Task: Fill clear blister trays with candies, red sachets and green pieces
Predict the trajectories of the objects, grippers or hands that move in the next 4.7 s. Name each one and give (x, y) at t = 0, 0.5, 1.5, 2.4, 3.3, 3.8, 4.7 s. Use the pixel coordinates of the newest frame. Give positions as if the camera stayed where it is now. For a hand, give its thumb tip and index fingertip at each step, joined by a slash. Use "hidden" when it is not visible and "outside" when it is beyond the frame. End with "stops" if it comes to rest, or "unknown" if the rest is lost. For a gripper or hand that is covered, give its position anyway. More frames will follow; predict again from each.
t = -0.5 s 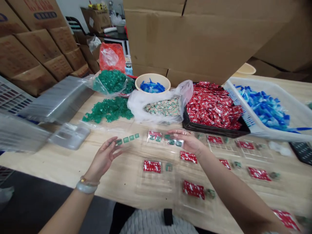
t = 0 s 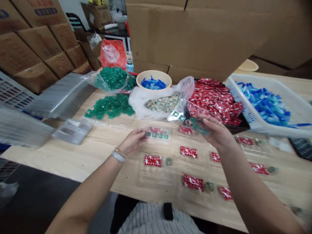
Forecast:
clear blister tray with five green pieces: (157, 135) (161, 138) hidden hidden (161, 140) stops
clear blister tray with five green pieces: (188, 122) (189, 130) (164, 138) (167, 147) (165, 177) (162, 170) (156, 167)
left hand: (146, 133)/(146, 132) (152, 136)/(150, 129) (158, 137)/(160, 129) (164, 144)/(167, 138) (154, 177)/(156, 173) (152, 173)/(149, 168) (148, 170)/(152, 157)
right hand: (204, 121)/(200, 116) (203, 128)/(198, 124) (172, 140)/(163, 135) (171, 151)/(165, 148) (176, 182)/(167, 172) (179, 176)/(178, 166) (163, 175)/(161, 167)

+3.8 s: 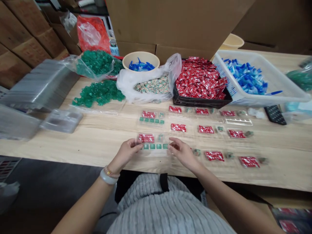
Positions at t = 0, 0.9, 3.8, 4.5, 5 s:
small stack of clear blister trays: (62, 120) (62, 120) (44, 143) (30, 144) hidden
left hand: (143, 146)/(142, 144) (140, 145)/(144, 135) (52, 139)/(48, 131) (49, 137)/(52, 128) unknown
right hand: (169, 146)/(168, 140) (155, 148)/(152, 142) (56, 135)/(66, 135) (43, 136)/(53, 135) (61, 125)/(66, 125)

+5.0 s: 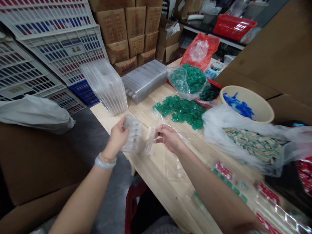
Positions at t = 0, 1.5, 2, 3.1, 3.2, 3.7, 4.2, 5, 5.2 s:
empty clear blister tray: (148, 140) (144, 150) (144, 150) (144, 159) (146, 162) stops
empty clear blister tray: hidden hidden hidden (156, 156) (166, 160) (184, 166) (188, 161) (181, 154) (181, 155)
right hand: (155, 130)/(157, 132) (149, 141)/(149, 142) (149, 140)/(149, 141) (158, 145)/(162, 146) (175, 147)/(177, 149) (203, 160)/(200, 160) (207, 161)/(206, 162) (189, 163)/(186, 164) (189, 164)/(186, 165)

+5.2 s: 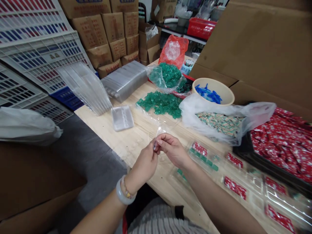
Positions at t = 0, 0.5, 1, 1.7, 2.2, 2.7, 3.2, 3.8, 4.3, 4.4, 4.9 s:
small stack of clear blister trays: (122, 118) (122, 118) (122, 118) (124, 110) (124, 111) (126, 112) (108, 124) (105, 124) stops
empty clear blister tray: (158, 138) (160, 148) (160, 152) stops
empty clear blister tray: hidden (168, 135) (177, 134) hidden hidden (177, 151) stops
small green square piece: hidden hidden hidden hidden hidden hidden hidden hidden (135, 102) (129, 111) (129, 114)
left hand: (155, 151)/(162, 144) (154, 143)/(158, 142) (138, 144)/(140, 137) (131, 119)/(130, 109) (130, 114)/(129, 108) (129, 112)/(130, 108) (101, 130)/(93, 124) (147, 109)/(147, 108) (136, 104)/(136, 100) (131, 110)/(131, 108) (129, 115)/(131, 117)
right hand: (159, 141)/(158, 143) (172, 137)/(178, 125) (180, 125)/(183, 116) (124, 107)/(128, 109) (126, 109)/(128, 109) (127, 109)/(129, 110) (127, 124)/(127, 125) (155, 109)/(151, 108) (153, 111)/(152, 112) (154, 114)/(153, 115) (161, 119)/(159, 120)

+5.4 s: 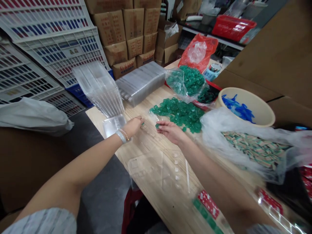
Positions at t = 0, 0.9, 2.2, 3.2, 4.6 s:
small green square piece: (157, 126) (144, 122) (146, 122) hidden (144, 125)
left hand: (142, 124)/(144, 125) (137, 128)/(142, 122) (141, 123)/(144, 119) (139, 124)/(143, 120) (177, 122)/(181, 119)
right hand: (159, 127)/(159, 123) (145, 125)/(144, 123) (148, 122)/(147, 121) (146, 122)/(145, 123) (187, 117)/(186, 116)

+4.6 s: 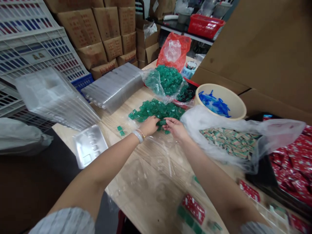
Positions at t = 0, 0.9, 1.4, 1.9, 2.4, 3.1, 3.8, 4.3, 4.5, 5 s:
small green square piece: (164, 122) (123, 138) (126, 139) stops
small green square piece: (159, 124) (113, 159) (118, 155) (128, 159) (128, 144) stops
small green square piece: hidden hidden hidden hidden hidden (163, 129) (145, 157) (136, 171) (132, 173) (127, 151)
left hand: (157, 126)/(161, 122) (115, 160)/(116, 157) (117, 158)/(119, 152) (126, 157)/(128, 151) (119, 149)/(122, 150) (156, 129)/(159, 128) (149, 161)/(148, 155) (133, 171)/(138, 166) (131, 171)/(133, 170) (119, 158)/(122, 152)
right hand: (166, 120)/(166, 119) (125, 140)/(121, 138) (125, 147)/(119, 141) (129, 161)/(125, 158) (129, 148)/(126, 145) (165, 129)/(165, 129) (148, 159)/(145, 154) (137, 174)/(138, 168) (132, 177)/(135, 170) (129, 154)/(126, 155)

